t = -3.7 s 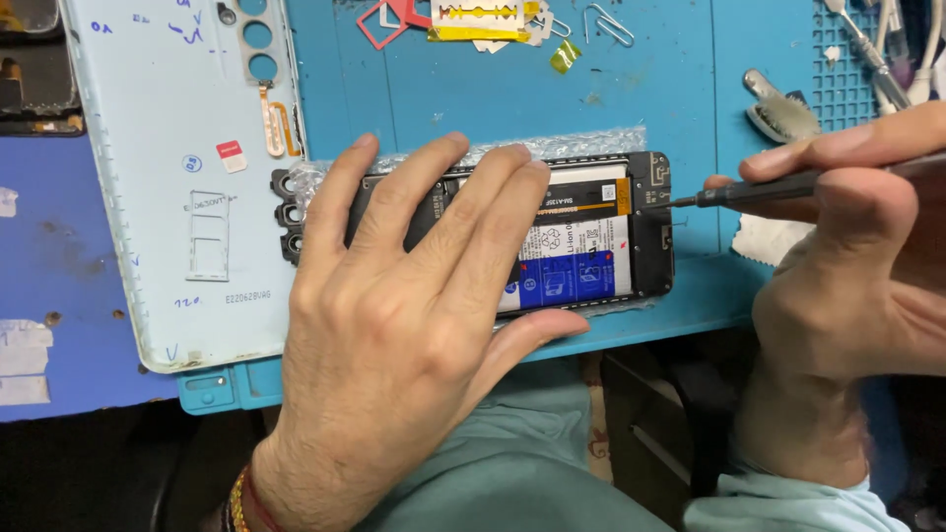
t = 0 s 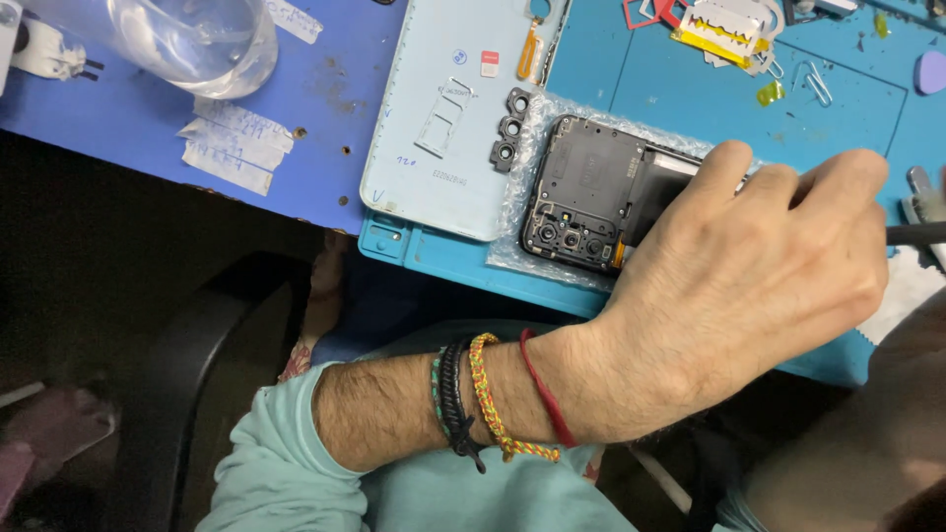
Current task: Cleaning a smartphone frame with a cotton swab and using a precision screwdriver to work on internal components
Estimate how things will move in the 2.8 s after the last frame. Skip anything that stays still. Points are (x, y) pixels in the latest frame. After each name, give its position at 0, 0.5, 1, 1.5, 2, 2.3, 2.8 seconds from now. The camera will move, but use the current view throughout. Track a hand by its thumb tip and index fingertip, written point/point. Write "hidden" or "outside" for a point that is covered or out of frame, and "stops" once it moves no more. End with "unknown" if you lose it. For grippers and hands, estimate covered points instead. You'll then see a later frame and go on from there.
black precision screwdriver: hidden hidden (923, 278) outside outside outside outside
opened black smartphone: (658, 202) (658, 202) (658, 202) (664, 234) (681, 234) (693, 233) (708, 230)
left hand: (797, 204)/(808, 278) (496, 66)/(503, 91) (713, 223)/(705, 199) (758, 313)/(791, 228) (762, 315)/(808, 226) (757, 318)/(810, 225) (891, 282)/outside

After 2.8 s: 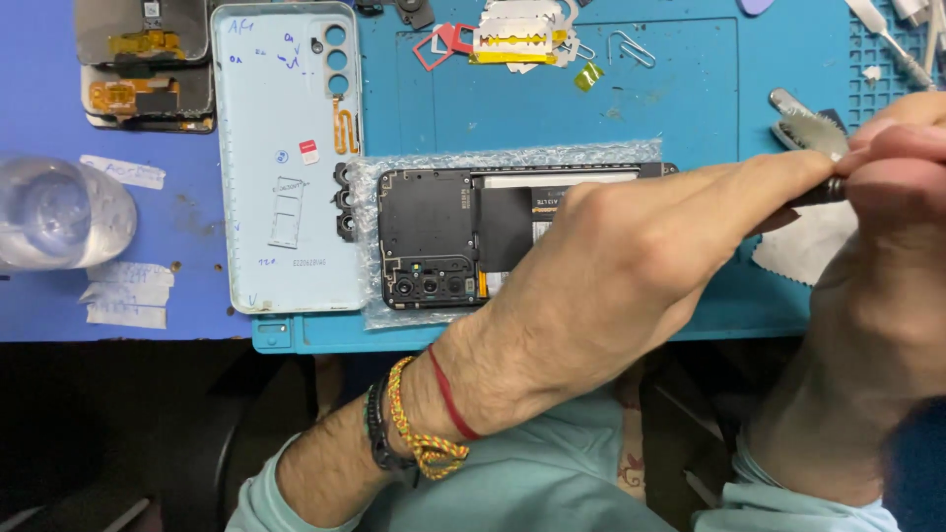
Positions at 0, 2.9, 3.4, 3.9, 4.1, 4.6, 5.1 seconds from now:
black precision screwdriver: (825, 192) hidden hidden (855, 211) (865, 232) (863, 232) (871, 255)
opened black smartphone: (520, 233) (520, 233) (520, 233) (570, 235) (583, 233) (575, 233) (561, 235)
bubble wrap sheet: (510, 232) (510, 232) (510, 232) (553, 231) stops
left hand: (731, 221)/(819, 164) (301, 185)/(287, 199) (514, 338)/(512, 134) (564, 318)/(577, 99) (574, 338)/(607, 159) (632, 321)/(654, 212) (842, 279)/(874, 239)

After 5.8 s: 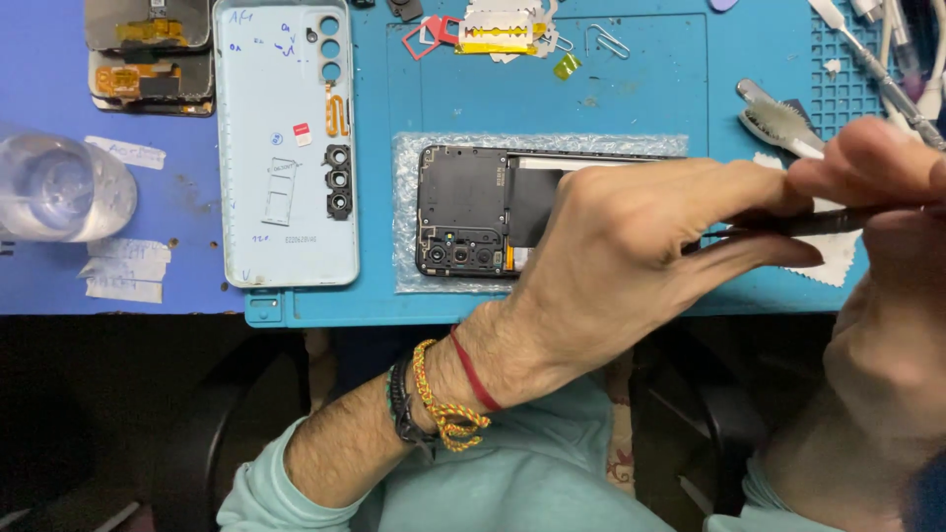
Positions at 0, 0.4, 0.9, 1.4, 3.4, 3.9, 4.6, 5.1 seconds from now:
black precision screwdriver: (820, 223) (815, 233) (835, 221) (826, 212) (864, 254) (842, 254) (808, 238) (799, 226)
left hand: (814, 256)/(812, 202) (825, 261)/(813, 211) (683, 244)/(704, 200) (685, 217)/(697, 233) (425, 175)/(410, 152) (650, 298)/(644, 173) (648, 296)/(641, 184) (666, 278)/(665, 192)
right hand: (922, 213)/(897, 145) (915, 219)/(863, 179) (909, 201)/(930, 157) (915, 179)/(945, 135) outside/(926, 222) outside (900, 233)/(887, 140) (860, 221)/(850, 144)

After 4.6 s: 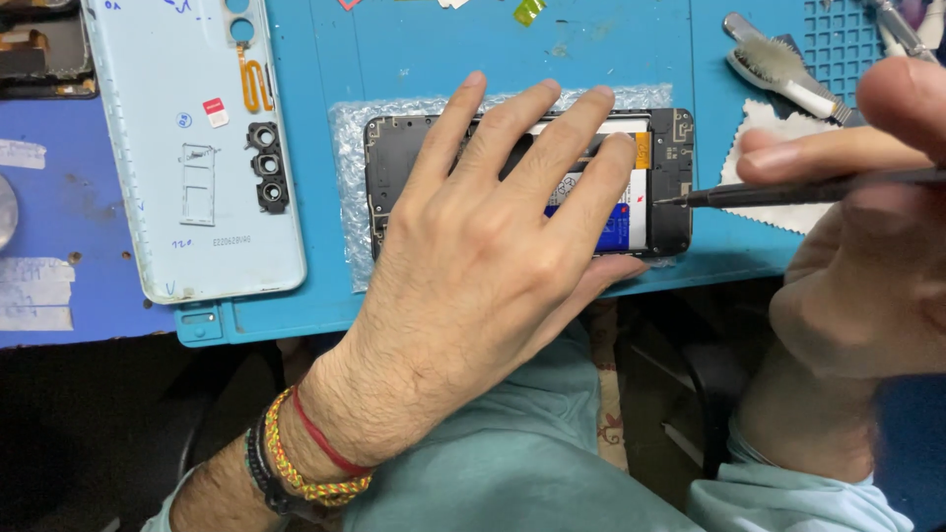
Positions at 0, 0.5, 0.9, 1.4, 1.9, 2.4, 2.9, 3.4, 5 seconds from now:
black precision screwdriver: (806, 192) (796, 179) (789, 187) (787, 174) (794, 176) (787, 184) (787, 181) (787, 177) hidden
left hand: (631, 268)/(617, 143) (649, 248)/(646, 151) (637, 260)/(635, 159) (640, 215)/(649, 157) (686, 212)/(782, 148) (703, 214)/(789, 140) (715, 205)/(774, 149) (779, 216)/(735, 155) (443, 115)/(427, 120)
right hand: (917, 181)/(893, 72) (868, 169)/(851, 79) (902, 176)/(858, 166) (843, 151)/(851, 47) (846, 174)/(826, 52) (863, 153)/(835, 148) (854, 153)/(838, 127) (874, 160)/(853, 94) unknown

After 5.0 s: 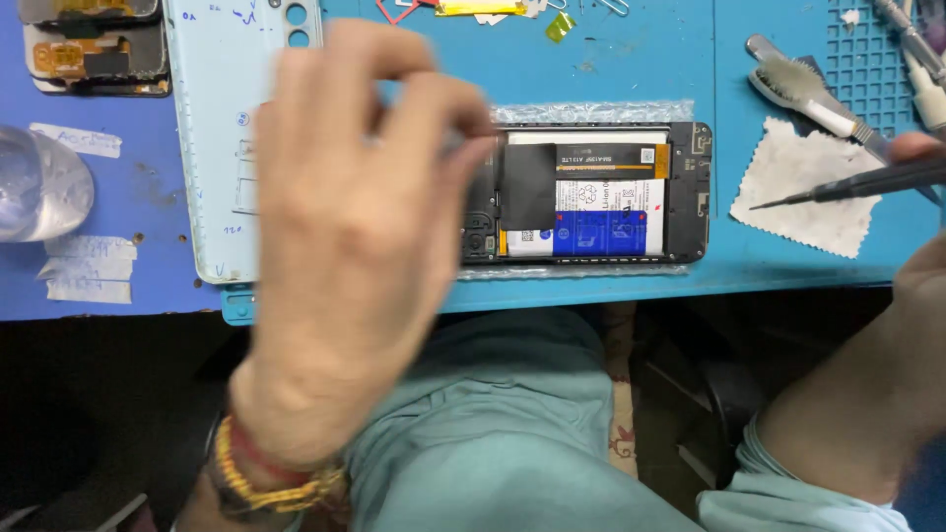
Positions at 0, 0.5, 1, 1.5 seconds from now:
black precision screwdriver: hidden hidden (871, 269) (847, 247)
left hand: (484, 125)/(471, 130) (249, 163)/(240, 171) (560, 263)/(512, 170) (663, 275)/(630, 171)

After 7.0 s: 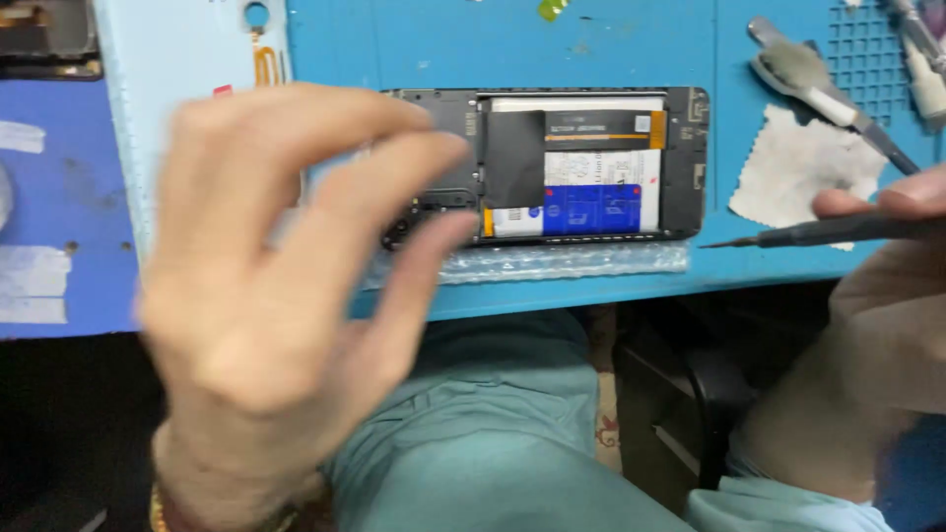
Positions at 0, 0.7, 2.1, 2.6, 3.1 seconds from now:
black precision screwdriver: (835, 231) (821, 222) (871, 221) (847, 221) (813, 221)
opened black smartphone: (540, 167) (549, 165) (545, 143) (538, 144) (549, 163)
left hand: (481, 192)/(458, 146) (631, 193)/(633, 210) (741, 234)/(807, 213) (616, 179)/(627, 256) (658, 176)/(650, 198)
right hand: outside/(898, 193) outside/(936, 121) (858, 221)/(828, 187) unknown

